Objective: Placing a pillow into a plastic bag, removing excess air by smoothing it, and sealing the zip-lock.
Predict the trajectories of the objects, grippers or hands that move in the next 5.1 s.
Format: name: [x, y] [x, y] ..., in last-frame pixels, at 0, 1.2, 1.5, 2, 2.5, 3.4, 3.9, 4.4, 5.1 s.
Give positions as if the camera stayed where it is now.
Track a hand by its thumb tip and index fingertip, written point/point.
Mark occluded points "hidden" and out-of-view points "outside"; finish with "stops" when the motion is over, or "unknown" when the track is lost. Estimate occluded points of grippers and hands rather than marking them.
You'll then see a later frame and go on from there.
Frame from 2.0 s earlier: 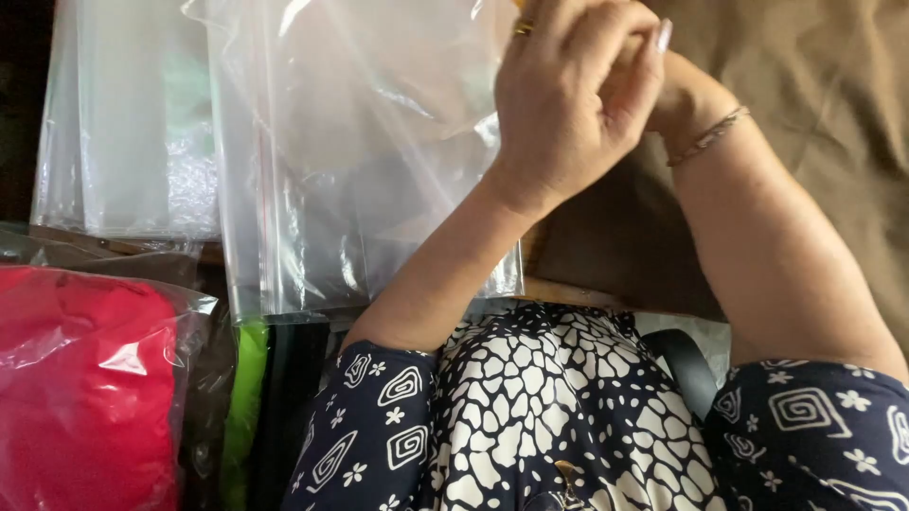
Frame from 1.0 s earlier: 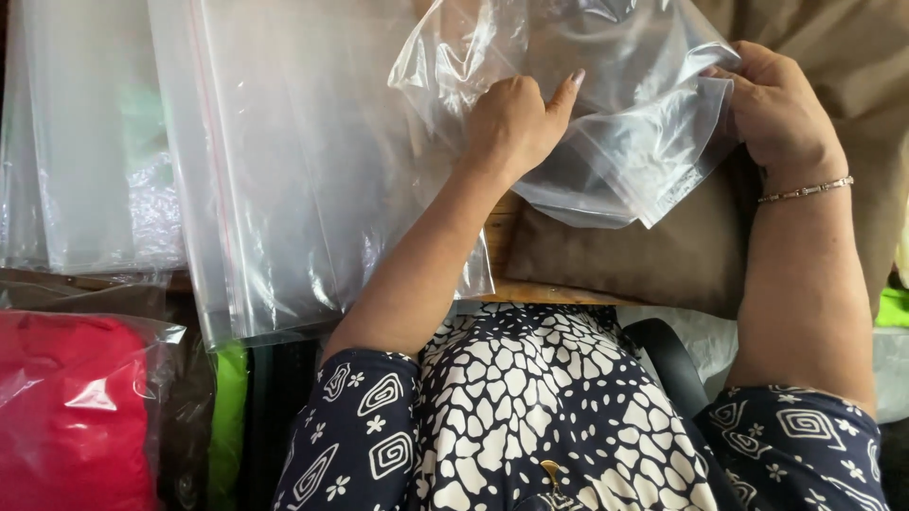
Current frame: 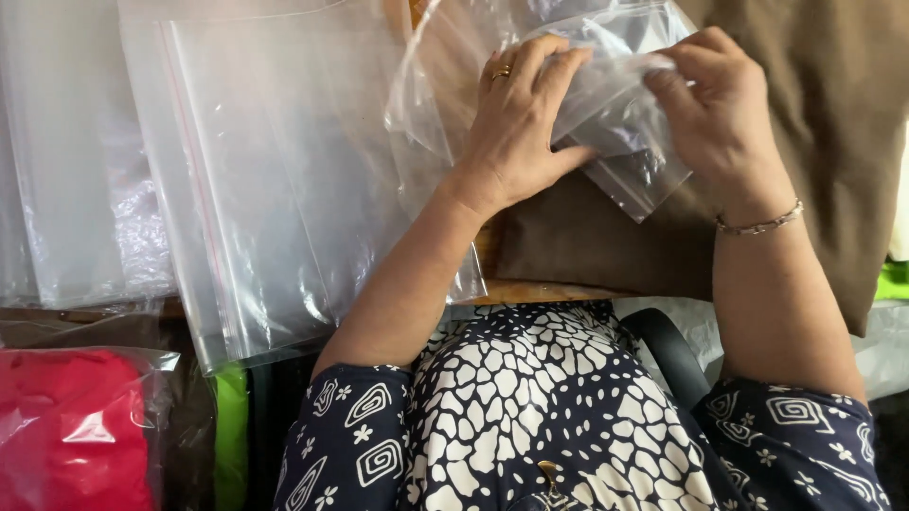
clear zip-lock bag: [547, 85] [607, 145] [581, 159] [729, 150] [707, 135] [522, 51] [576, 40] [658, 203] [552, 120]
left hand: [596, 153]/[585, 54] [546, 64]/[557, 26] [634, 150]/[647, 77] [612, 127]/[564, 69] [589, 103]/[559, 108] [568, 140]/[647, 114] [653, 202]/[643, 98] [629, 152]/[561, 59] [419, 29]/outside
right hand: [649, 70]/[644, 74] [698, 239]/[673, 227] [656, 250]/[683, 125] unknown

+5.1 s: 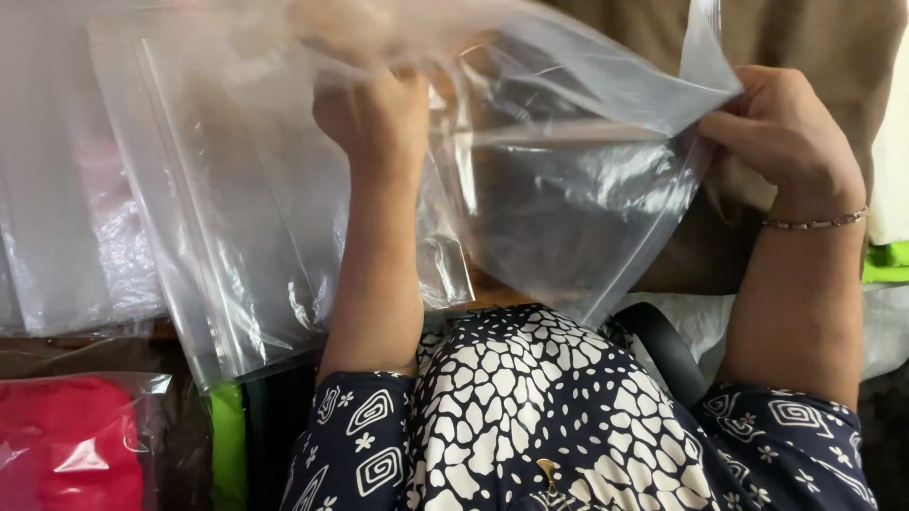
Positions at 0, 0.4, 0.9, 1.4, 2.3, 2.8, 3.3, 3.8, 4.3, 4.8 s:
clear zip-lock bag: [533, 128] [535, 131] [464, 140] [446, 141] [478, 106] [422, 114] [376, 127] [371, 129] [397, 111] [389, 108]
brown pillow: [689, 128] [689, 128] [689, 128] [689, 128] [686, 125] [712, 166] [739, 137] [686, 160] [716, 161] [690, 143]
left hand: [397, 44]/[303, 9] [427, 130]/[408, 60] [634, 161]/[592, 110] [567, 109]/[548, 121] [601, 203]/[577, 123] [579, 166]/[541, 69] [546, 129]/[500, 50] [502, 99]/[514, 31] [550, 69]/[567, 46] [621, 119]/[580, 35]
right hand: [700, 123]/[704, 131] [689, 89]/[692, 122] [598, 82]/[613, 97] [599, 138]/[604, 117] [737, 41]/outside [647, 242]/[716, 180] [836, 168]/[835, 83] [787, 162]/[714, 77] [666, 155]/[637, 165] [708, 118]/[698, 52]

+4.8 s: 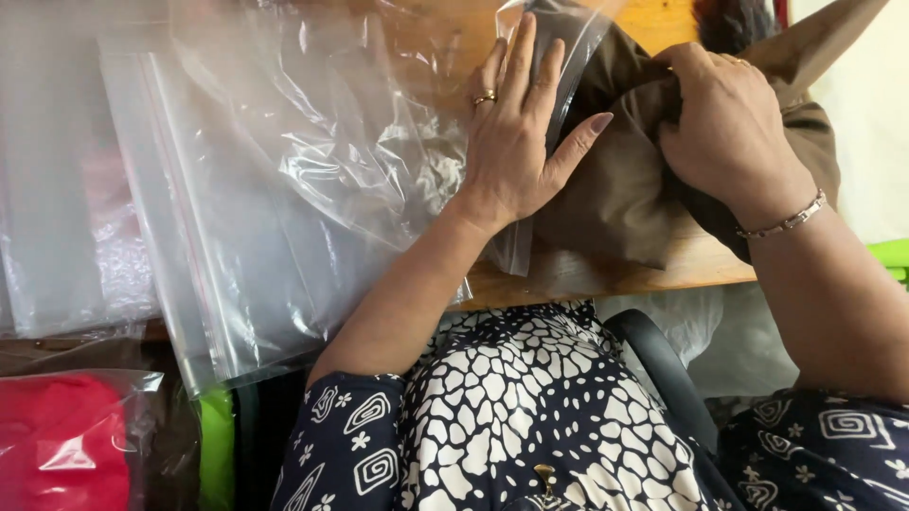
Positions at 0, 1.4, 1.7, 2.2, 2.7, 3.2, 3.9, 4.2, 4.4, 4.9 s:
clear zip-lock bag: [384, 106] [421, 86] [371, 94] [346, 97] [342, 67] [320, 93] [320, 84] [324, 80] [342, 74] [366, 68]
brown pillow: [668, 142] [642, 142] [615, 143] [591, 143] [570, 117] [554, 128] [540, 131] [532, 140] [531, 134] [516, 104]
left hand: [603, 118]/[563, 40] [590, 146]/[615, 72] [579, 139]/[571, 57] [545, 109]/[526, 16] [602, 144]/[608, 59] [571, 110]/[536, 28] [521, 100]/[502, 38] [527, 84]/[515, 95] [562, 96]/[556, 105] [632, 143]/[618, 140]
right hand: [684, 122]/[672, 61] [676, 127]/[723, 14] [608, 133]/[653, 26] [617, 190]/[603, 136] [600, 142]/[615, 111] [636, 226]/[660, 88] [623, 196]/[664, 93] [608, 243]/[640, 148] [638, 203]/[633, 159] [623, 163]/[689, 82]

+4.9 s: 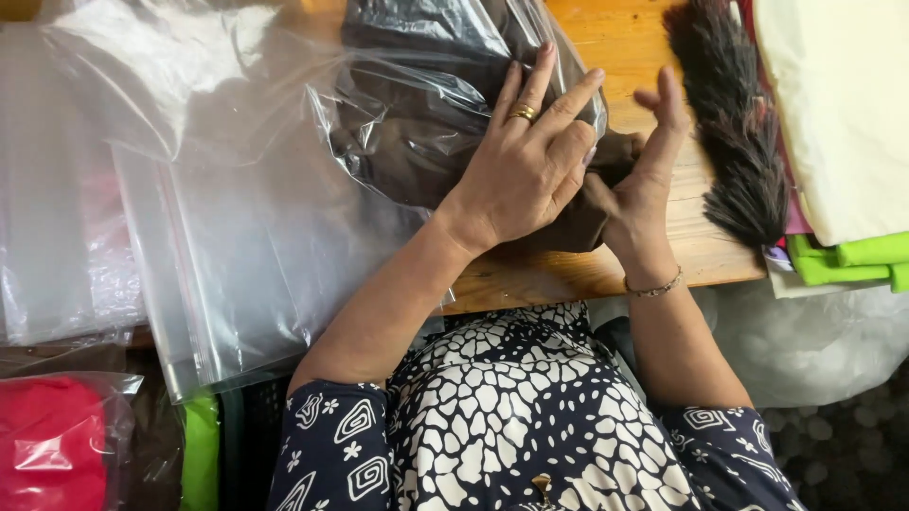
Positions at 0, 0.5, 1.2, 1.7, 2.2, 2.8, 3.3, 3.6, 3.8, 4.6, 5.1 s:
clear zip-lock bag: [334, 85] [490, 70] [514, 89] [521, 118] [486, 118] [584, 145] [562, 157] [562, 146] [552, 146] [508, 161] [528, 165]
brown pillow: [476, 114] [602, 118] [542, 109] [541, 117] [479, 119] [583, 138] [519, 146] [499, 139] [495, 139] [452, 141] [487, 155]
left hand: [590, 147]/[579, 146] [596, 209]/[562, 135] [516, 224]/[544, 217] [568, 310]/[568, 290] [580, 143]/[563, 58] [601, 164]/[581, 76] [599, 185]/[580, 94] [586, 166]/[554, 72] [570, 155]/[537, 69] [584, 175]/[565, 84] [590, 181]/[570, 88]
right hand: [584, 167]/[643, 88] [710, 136]/[711, 101] [683, 149]/[693, 147] [729, 155]/[719, 152] [612, 171]/[646, 111] [637, 162]/[651, 136] [690, 170]/[689, 156] [697, 165]/[690, 157] [696, 166]/[687, 161] [544, 232]/[507, 234] [658, 199]/[659, 156]

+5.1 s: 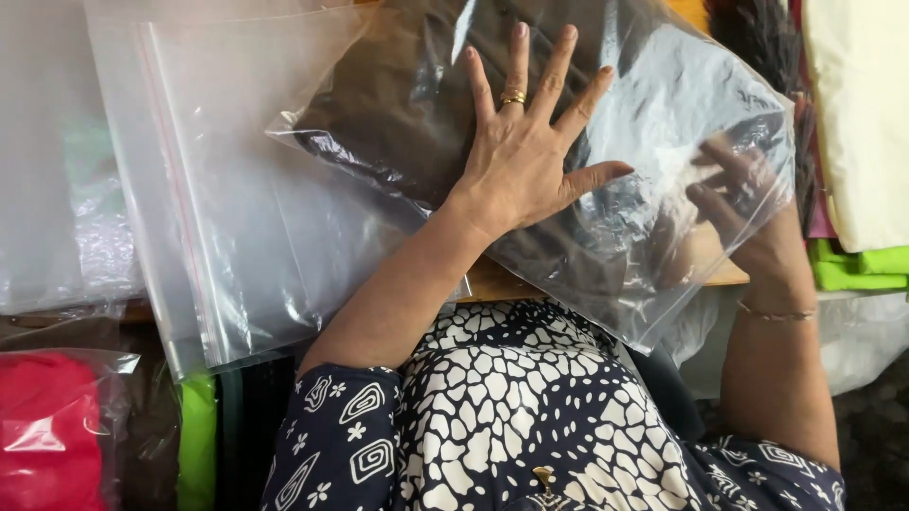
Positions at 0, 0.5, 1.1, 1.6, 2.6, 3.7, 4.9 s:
clear zip-lock bag: [554, 149] [547, 138] [550, 145] [538, 128] [476, 114] [471, 103] [498, 92]
brown pillow: [511, 135] [512, 130] [515, 137] [497, 118] [449, 118] [450, 110] [484, 86]
left hand: [626, 173]/[610, 68] [624, 200]/[610, 110] [618, 190]/[605, 107] [633, 170]/[611, 73] [612, 150]/[606, 65] [597, 167]/[589, 96] [617, 141]/[578, 55]
right hand: [687, 193]/[694, 148] [763, 87]/[686, 64] [686, 181]/[698, 167] [619, 158]/[614, 207] [693, 113]/[657, 151] outside outside

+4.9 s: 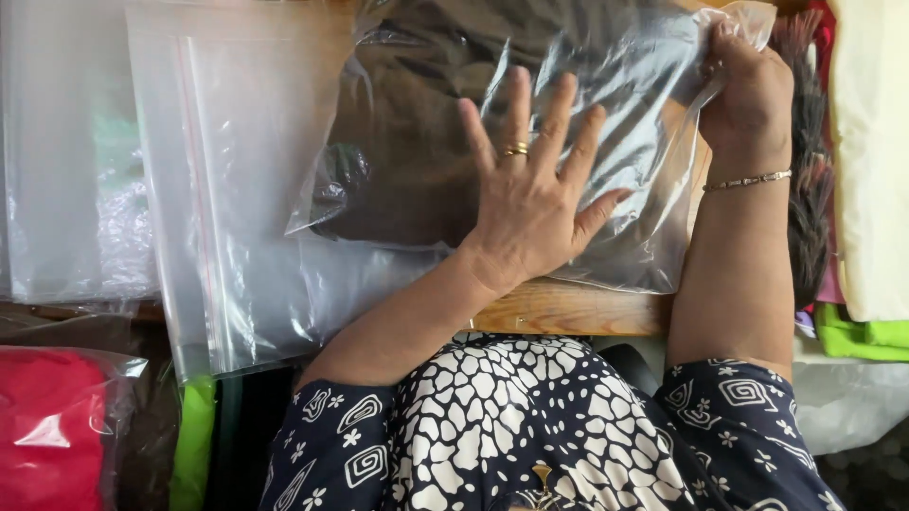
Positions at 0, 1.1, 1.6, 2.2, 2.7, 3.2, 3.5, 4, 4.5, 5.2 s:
clear zip-lock bag: [518, 128] [522, 134] [515, 139] [525, 132] [504, 124] [541, 130] [570, 130] [555, 129] [547, 127] [617, 164]
brown pillow: [504, 128] [501, 134] [494, 139] [504, 136] [490, 122] [500, 125] [522, 124] [521, 125] [526, 123] [610, 163]
left hand: [631, 197]/[600, 107] [586, 167]/[539, 90] [589, 167]/[541, 87] [594, 168]/[545, 87] [604, 180]/[549, 86] [600, 180]/[546, 91] [591, 129]/[543, 56] [653, 187]/[625, 169] [540, 133]/[595, 77] [622, 187]/[610, 110]
right hand: [717, 34]/[716, 31] [757, 26]/[755, 27] [762, 92]/[732, 69] [675, 237]/[682, 232] [583, 234]/[604, 226] [699, 242]/[720, 235] [757, 230]/[821, 214] [557, 232]/[548, 194] [697, 236]/[725, 192] [719, 183]/[810, 102]

